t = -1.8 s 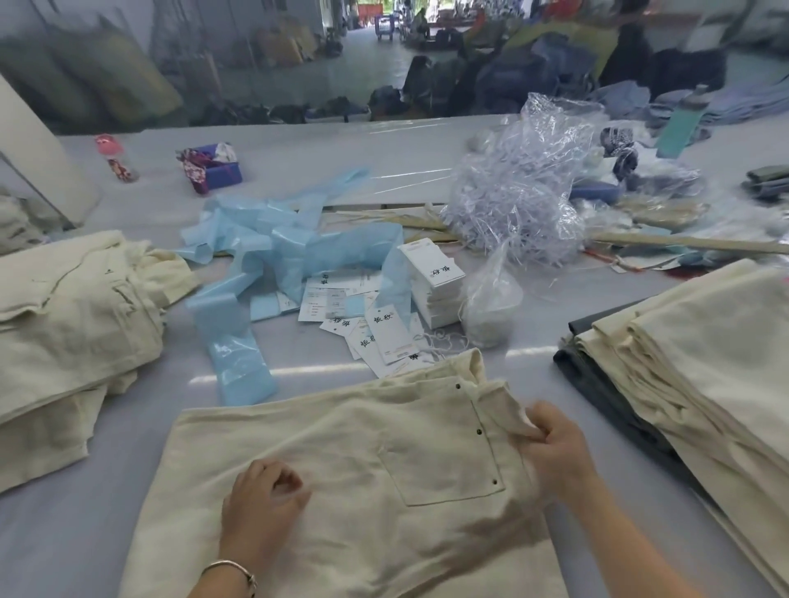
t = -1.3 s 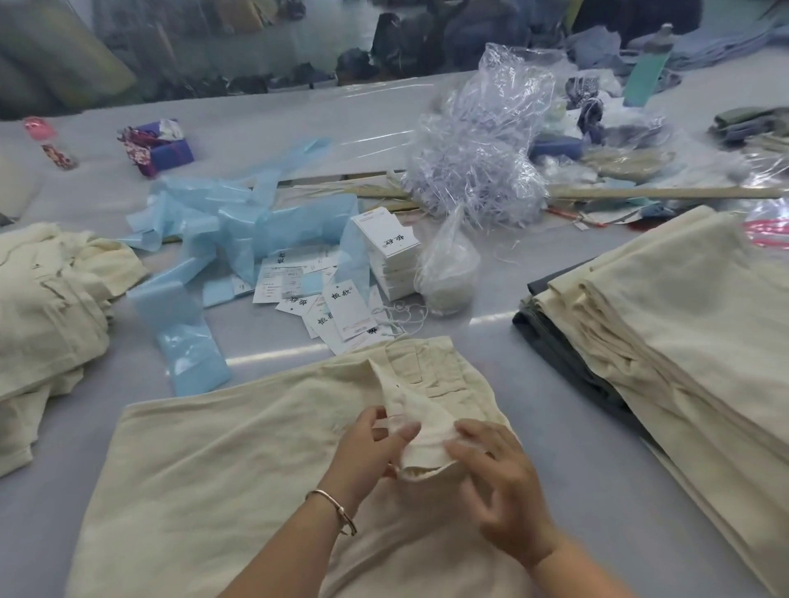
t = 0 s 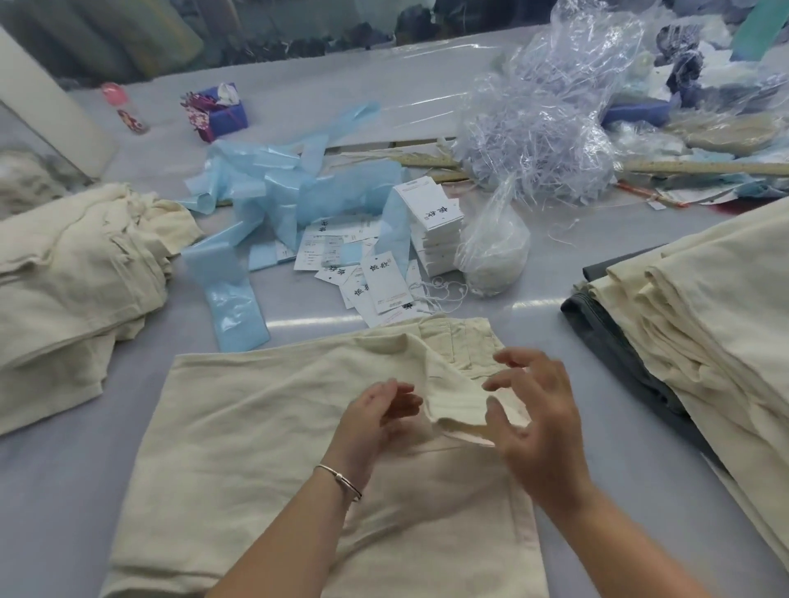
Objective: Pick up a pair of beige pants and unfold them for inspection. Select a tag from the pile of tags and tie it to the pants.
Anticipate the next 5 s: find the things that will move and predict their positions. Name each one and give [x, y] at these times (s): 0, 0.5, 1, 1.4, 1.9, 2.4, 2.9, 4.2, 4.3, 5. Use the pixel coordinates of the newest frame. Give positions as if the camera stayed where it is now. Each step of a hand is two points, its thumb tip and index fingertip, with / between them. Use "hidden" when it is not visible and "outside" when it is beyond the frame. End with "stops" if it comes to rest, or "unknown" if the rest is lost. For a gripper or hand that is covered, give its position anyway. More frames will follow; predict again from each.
beige pants with studded pocket: [339, 462] [352, 398] stops
blue backing strip with stickers: [228, 296] [228, 296] [210, 299] [198, 296] [192, 304] [175, 266] [185, 281] [196, 298] stops
small white size sticker: hidden hidden hidden hidden hidden hidden [171, 282] [183, 296] [183, 298] [181, 306]
left hand: [395, 381]/[413, 390] [197, 354]/[199, 346] [207, 326]/[195, 316] [190, 317]/[196, 323] [184, 309]/[183, 308] [138, 272]/[129, 254] [141, 273]/[145, 274] [182, 274]/[190, 282] [184, 276]/[192, 283] [193, 287]/[187, 290]
right hand: [494, 400]/[489, 390] [272, 327]/[268, 318] [236, 321]/[234, 305] [224, 331]/[225, 324] [269, 316]/[279, 301] [214, 238]/[205, 217] [204, 269]/[190, 261] [190, 283]/[186, 268] [191, 281]/[186, 274] [184, 287]/[178, 288]

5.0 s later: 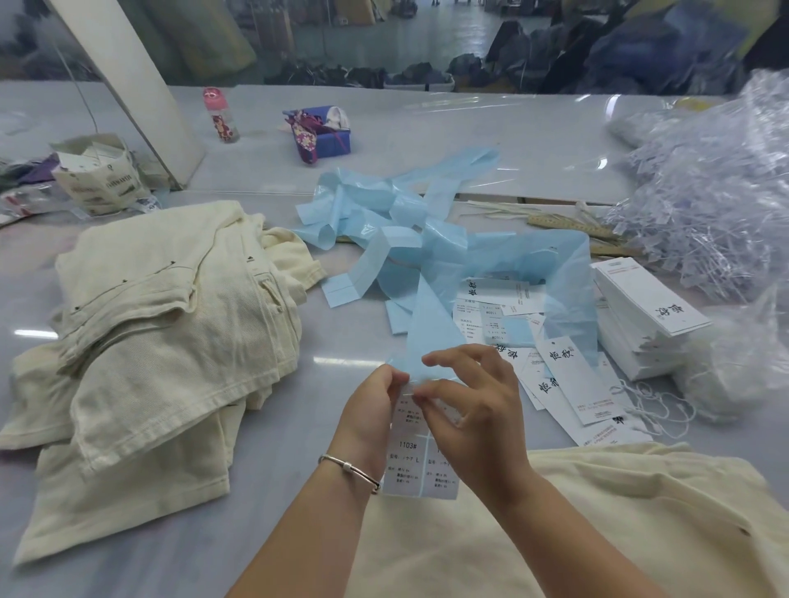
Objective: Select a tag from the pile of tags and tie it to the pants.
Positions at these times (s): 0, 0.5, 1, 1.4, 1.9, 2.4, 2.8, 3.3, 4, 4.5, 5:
blue backing strip with stickers: [423, 401] [383, 394] [388, 381] stops
small white size sticker: [409, 412] [496, 393] [557, 458] [549, 408] [506, 365] [566, 349] [631, 427] [651, 454] [487, 384] [603, 382] outside
white hang tag: [576, 380] [576, 380] [576, 380] [576, 380] [566, 374] [643, 530] outside outside [582, 516] [688, 529] outside
white hang tag: hidden hidden hidden hidden hidden [623, 530] outside outside [564, 374] [555, 369] [555, 369]
left hand: [406, 378]/[417, 389] [339, 368]/[341, 386] [558, 438]/[550, 439] [536, 399]/[536, 398] [511, 398]/[503, 366] [654, 452]/[560, 352] [778, 568]/[608, 423] [768, 591]/[640, 450] [540, 466]/[508, 398] [671, 467]/[600, 382] outside
right hand: [421, 388]/[421, 392] [519, 394]/[528, 387] [569, 429]/[577, 441] [590, 379]/[606, 367] [583, 381]/[592, 368] [633, 483]/[643, 480] outside/[762, 583] outside [606, 397]/[599, 374] [727, 579]/[674, 442] outside/[787, 510]

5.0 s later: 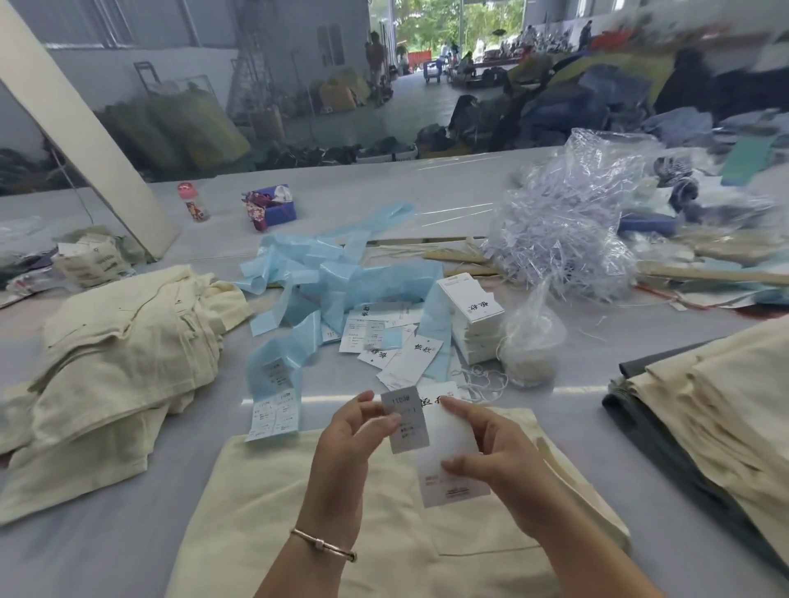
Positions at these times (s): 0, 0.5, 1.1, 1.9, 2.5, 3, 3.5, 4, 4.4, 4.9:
small white size sticker: [406, 419] [451, 432] [455, 431] [441, 434] [425, 434] [401, 432] [400, 424] [414, 459] [466, 490] [493, 499]
white hang tag: [446, 446] [458, 449] [454, 437] [437, 443] [424, 435] [401, 430] [400, 423] [414, 455] [467, 487] [492, 495]
thin white tag string: hidden hidden hidden hidden hidden hidden [480, 396] [491, 409] [483, 425] hidden
left hand: [401, 420]/[399, 408] [462, 450]/[444, 422] [475, 452]/[440, 423] [443, 435]/[394, 376] [419, 443]/[405, 422] [392, 402]/[388, 430] [390, 401]/[388, 421] [426, 433]/[421, 416] [462, 444]/[485, 444] [499, 441]/[521, 443]
right hand: [443, 469]/[440, 403] [463, 490]/[455, 393] [454, 479]/[457, 389] [441, 463]/[431, 398] [428, 398]/[432, 395] [506, 392]/[489, 382] [496, 395]/[487, 398] [500, 410]/[497, 409] [482, 432]/[476, 427] [492, 444]/[479, 444]

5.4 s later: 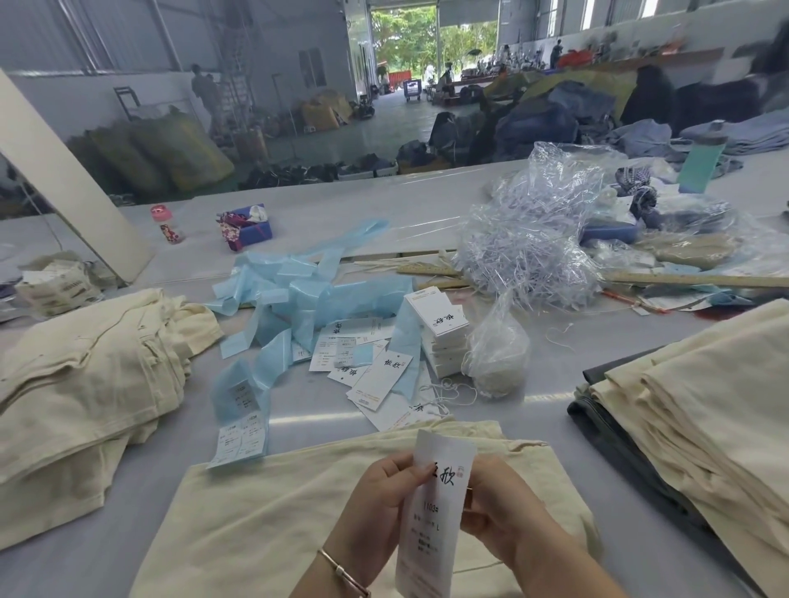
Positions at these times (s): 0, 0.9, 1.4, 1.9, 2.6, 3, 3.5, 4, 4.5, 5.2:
beige pants with studded pocket: [364, 530] [364, 530] [364, 530] [364, 530] [431, 501] [428, 486] [427, 476] [417, 471] stops
small white size sticker: [432, 524] [409, 520] [428, 518] [500, 515] hidden hidden hidden hidden hidden hidden
white hang tag: [433, 518] [408, 516] [427, 513] [501, 514] [660, 465] [590, 443] [563, 439] [547, 438] [569, 449] [562, 491]
thin white tag string: hidden [417, 437] [427, 444] [471, 437] [629, 373] [531, 430] [519, 431] [507, 429] [489, 400] [500, 445]
left hand: [439, 467]/[459, 465] [406, 443]/[414, 451] [398, 441]/[431, 448] [472, 443]/[475, 446] [526, 446]/[523, 446] [519, 433]/[516, 436] [516, 434]/[512, 430] [504, 407]/[503, 410] [484, 395]/[483, 389] [492, 439]/[496, 440]
right hand: [431, 483]/[422, 470] [423, 438]/[427, 454] [431, 450]/[430, 461] [497, 445]/[491, 412] [644, 366]/[640, 365] [528, 430]/[527, 446] [522, 439]/[523, 453] [533, 439]/[547, 400] [565, 454]/[552, 450] [518, 441]/[519, 449]

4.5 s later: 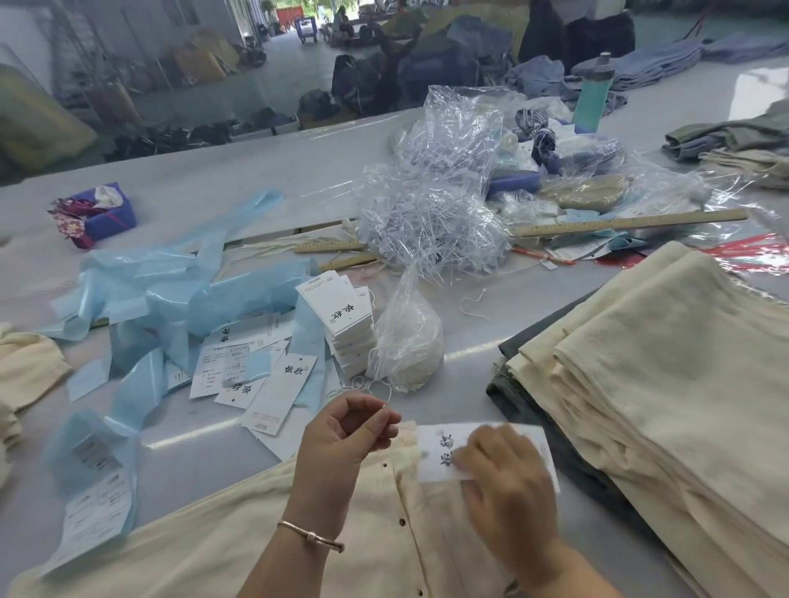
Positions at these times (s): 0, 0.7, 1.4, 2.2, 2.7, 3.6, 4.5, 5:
beige pants with studded pocket: [308, 536] [308, 536] [308, 536] [308, 536] [308, 536] outside outside hidden
white hang tag: [486, 456] [485, 493] [473, 497] [472, 489] [468, 473] [504, 493] hidden hidden
thin white tag string: [393, 417] [415, 458] [431, 439] [432, 438] [439, 450] [439, 471] hidden hidden
left hand: [385, 415]/[381, 409] [401, 464]/[404, 467] [424, 442]/[427, 451] [429, 442]/[427, 446] [440, 455]/[421, 450] outside outside outside
right hand: [481, 467]/[467, 465] [434, 448]/[436, 458] [432, 443]/[429, 442] [434, 443]/[432, 443] [443, 458]/[443, 459] [411, 578]/[486, 529] outside unknown

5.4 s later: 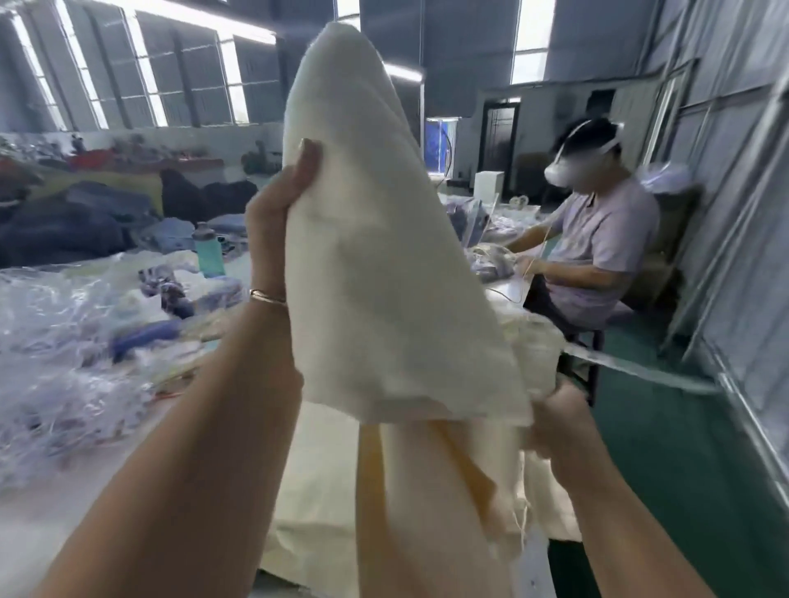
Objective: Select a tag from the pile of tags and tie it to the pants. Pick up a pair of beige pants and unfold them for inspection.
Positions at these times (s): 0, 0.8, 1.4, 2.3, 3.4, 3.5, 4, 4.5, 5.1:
beige pants with studded pocket: [407, 321] [430, 347] [430, 331] [302, 432] hidden hidden hidden hidden hidden
white hang tag: [641, 370] [656, 373] [667, 375] hidden hidden hidden hidden hidden hidden
left hand: [330, 160]/[373, 167] [408, 222]/[403, 240] [311, 260]/[293, 254] [94, 590]/[104, 558] unknown
right hand: [493, 395]/[512, 380] [419, 400]/[443, 370] [442, 376]/[441, 314] [175, 566]/[160, 548] unknown

